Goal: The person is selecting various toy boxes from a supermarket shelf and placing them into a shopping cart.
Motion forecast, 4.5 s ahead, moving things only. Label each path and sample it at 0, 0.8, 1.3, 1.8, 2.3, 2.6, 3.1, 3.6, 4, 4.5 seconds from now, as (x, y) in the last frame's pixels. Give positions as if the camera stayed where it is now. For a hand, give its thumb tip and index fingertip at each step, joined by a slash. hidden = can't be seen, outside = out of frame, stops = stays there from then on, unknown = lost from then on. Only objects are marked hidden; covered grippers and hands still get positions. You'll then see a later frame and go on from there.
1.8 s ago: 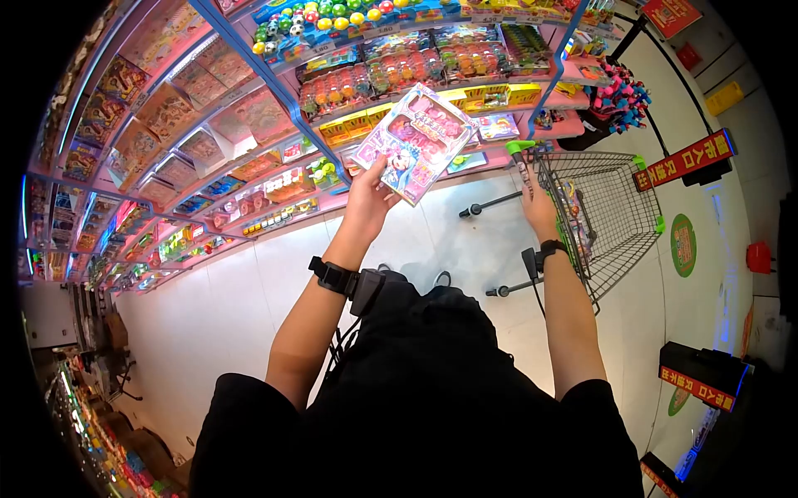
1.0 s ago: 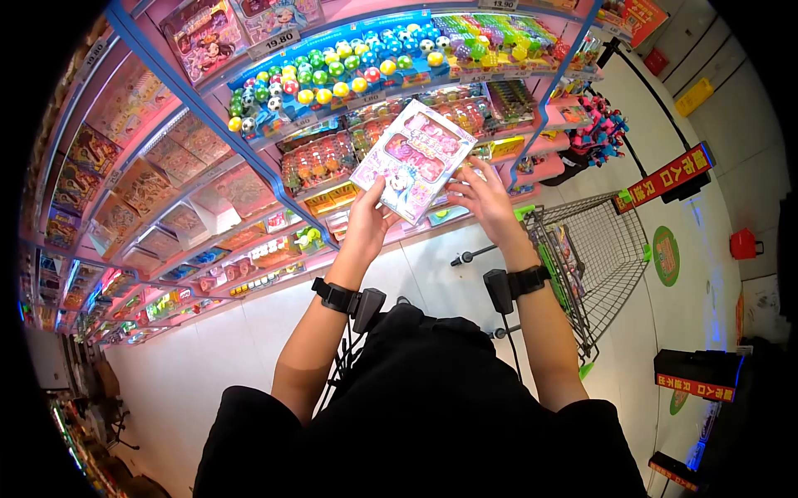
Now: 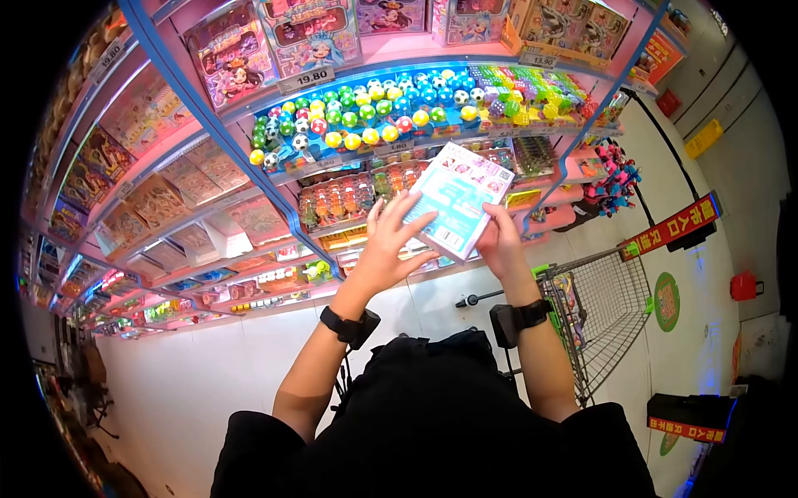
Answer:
pink princess toy box: (458, 199) (428, 208) (445, 226) (413, 224) (403, 213) (419, 161) (438, 46) (450, 19) (454, 5) outside
left hand: (432, 252)/(435, 215) (403, 266)/(396, 219) (400, 267)/(404, 237) (415, 285)/(390, 216) (364, 237)/(369, 212) (372, 196)/(370, 167) (380, 95)/(357, 35) (416, 45)/outside (423, 19)/outside outside
right hand: (486, 204)/(470, 188) (468, 211)/(449, 197) (484, 223)/(459, 218) (409, 248)/(427, 215) (438, 227)/(448, 214) (445, 182)/(449, 164) (459, 71)/(474, 47) (484, 27)/outside outside outside

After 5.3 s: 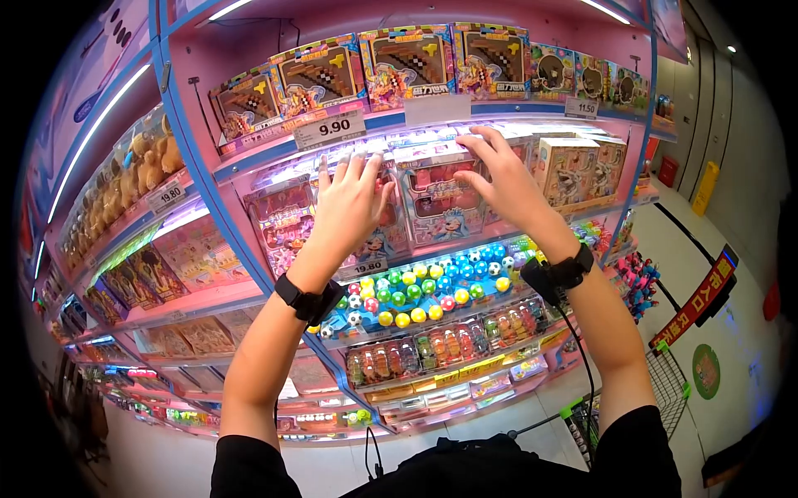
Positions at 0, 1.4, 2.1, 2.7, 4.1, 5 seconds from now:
pink princess toy box: (443, 197) (437, 193) (458, 188) stops
left hand: (388, 184)/(376, 153) (397, 184)/(391, 148) (491, 227)/(500, 204) (576, 169)/(575, 133) (570, 172)/(571, 136) (604, 185)/(615, 155)
right hand: (462, 176)/(463, 141) (435, 189)/(445, 134) (535, 218)/(537, 196) (615, 263)/(617, 249) (606, 161)/(616, 137) (607, 74)/(619, 66)

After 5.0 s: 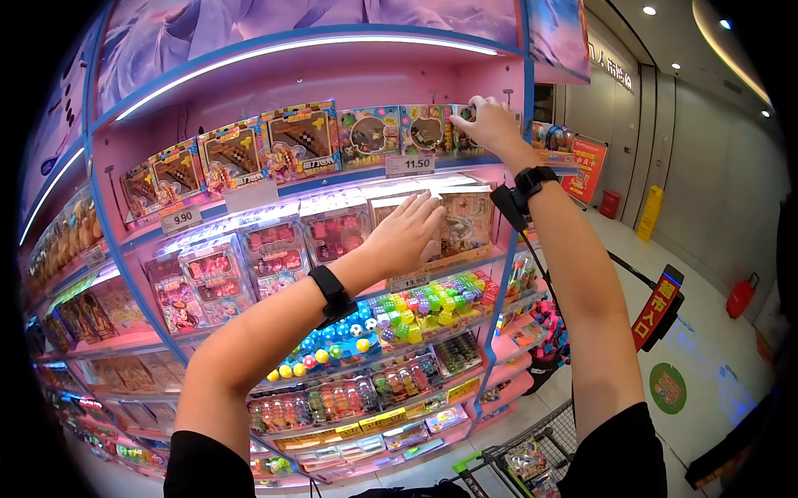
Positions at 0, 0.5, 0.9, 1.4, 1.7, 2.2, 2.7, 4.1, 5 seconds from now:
small green and blue pendant toy box: (425, 129) (425, 129) (426, 135) (427, 127) (445, 92) (453, 173) (425, 270) (394, 404) (321, 448)
left hand: (431, 244)/(442, 209) (406, 139)/(410, 111) (389, 137)/(389, 106) (391, 139)/(390, 102) (415, 113)/(393, 82) (440, 154)/(436, 138) (415, 254)/(416, 244) (366, 409)/(377, 409) (295, 444)/(312, 444)
right hand: (451, 119)/(475, 105) (458, 108)/(465, 93) (418, 111)/(412, 103) (424, 123)/(416, 98) (445, 83)/(448, 66) (485, 142)/(466, 159) (463, 297)/(444, 298) (419, 392)/(414, 389) (323, 449)/(333, 440)

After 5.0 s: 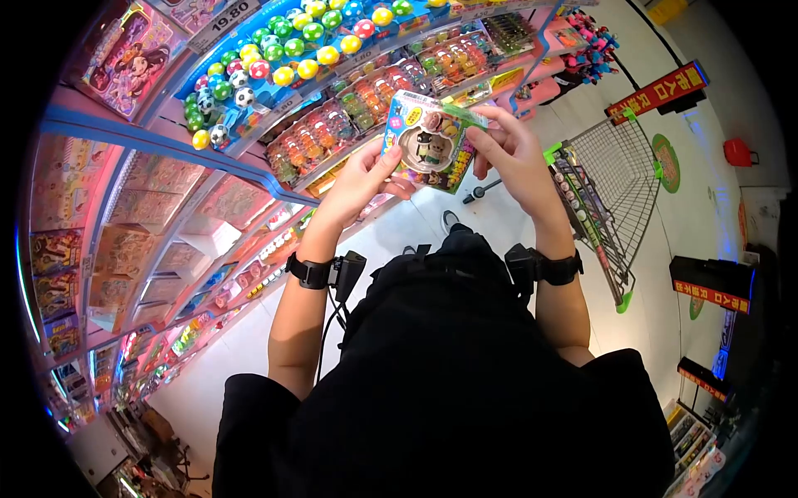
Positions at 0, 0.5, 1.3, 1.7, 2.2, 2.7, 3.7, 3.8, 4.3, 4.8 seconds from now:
small green and blue pendant toy box: (430, 143) (456, 175) (455, 163) (455, 207) (492, 242) (481, 234) (644, 327) (651, 326) (647, 310) (627, 280)
left hand: (399, 146)/(410, 145) (409, 158)/(434, 176) (385, 151)/(448, 168) (422, 227)/(414, 146) (470, 271)/(484, 205) (481, 295)/(457, 180) (632, 348)/(639, 308) (638, 347)/(644, 308) (643, 331)/(652, 277) (629, 268)/(621, 243)
right hand: (469, 132)/(464, 118) (494, 169)/(493, 159) (516, 170)/(498, 134) (495, 230)/(506, 179) (521, 243)/(509, 217) (501, 239)/(463, 256) (633, 331)/(653, 308) (637, 331)/(658, 309) (653, 317)/(647, 287) (646, 279)/(622, 271)

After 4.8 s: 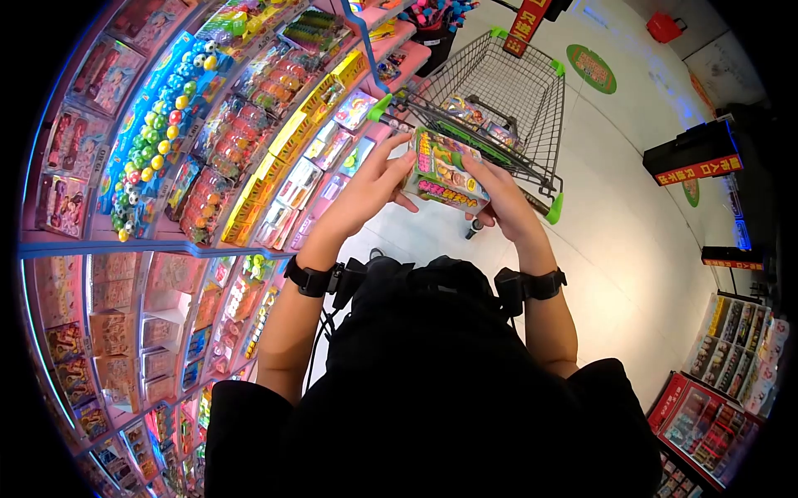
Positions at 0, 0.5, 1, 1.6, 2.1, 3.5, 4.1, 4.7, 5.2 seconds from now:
small green and blue pendant toy box: (448, 171) (382, 146) (454, 163) (506, 103) (463, 116) hidden hidden (458, 110) (458, 110)
left hand: (412, 155)/(415, 138) (342, 164)/(356, 133) (420, 160)/(451, 138) (458, 101)/(466, 92) (453, 85)/(455, 80) (326, 60)/(330, 50) (167, 164)/(166, 150) (191, 64)/(198, 49) outside
right hand: (468, 154)/(453, 167) (373, 154)/(391, 135) (493, 166)/(487, 157) (524, 93)/(525, 98) (472, 112)/(475, 117) (415, 57)/(411, 57) (192, 99)/(190, 97) outside outside

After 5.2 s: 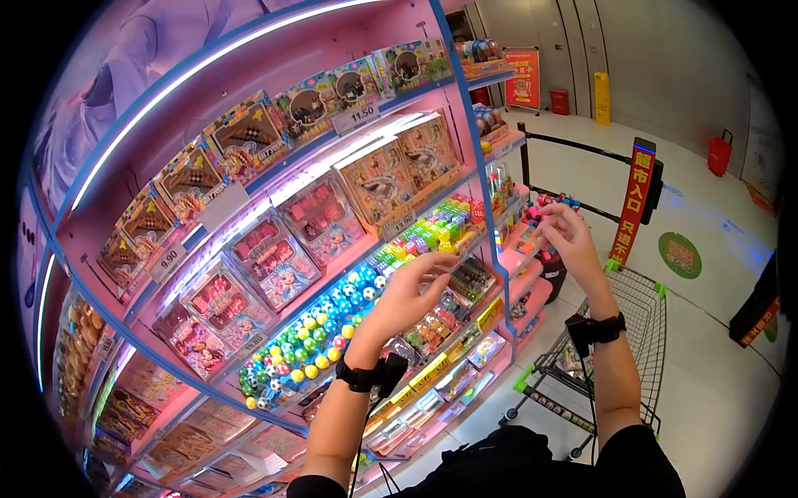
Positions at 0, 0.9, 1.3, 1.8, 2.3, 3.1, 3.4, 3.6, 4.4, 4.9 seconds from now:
tan illustrated toy box: (428, 151) (428, 151) (429, 151) (454, 114) (537, 139) (549, 151) (538, 165) (529, 189) (555, 222) (504, 225)
tan illustrated toy box: (378, 183) (378, 183) (378, 183) (383, 183) (387, 178) (413, 132) (424, 142) (419, 150) stops
left hand: (450, 279)/(455, 260) (381, 184)/(385, 156) (387, 169)/(375, 136) (386, 171)/(376, 142) (389, 162)/(386, 130) (405, 125)/(404, 87) (417, 148)/(426, 111) (422, 149)/(427, 119) (426, 131)/(419, 110) (416, 162)/(412, 139)
right hand: (546, 227)/(541, 213) (418, 149)/(417, 117) (425, 142)/(423, 111) (468, 112)/(481, 84) (563, 130)/(561, 133) (576, 143)/(575, 141) (562, 150)/(561, 147) (552, 173)/(552, 163) (575, 209)/(578, 194) (523, 209)/(523, 191)

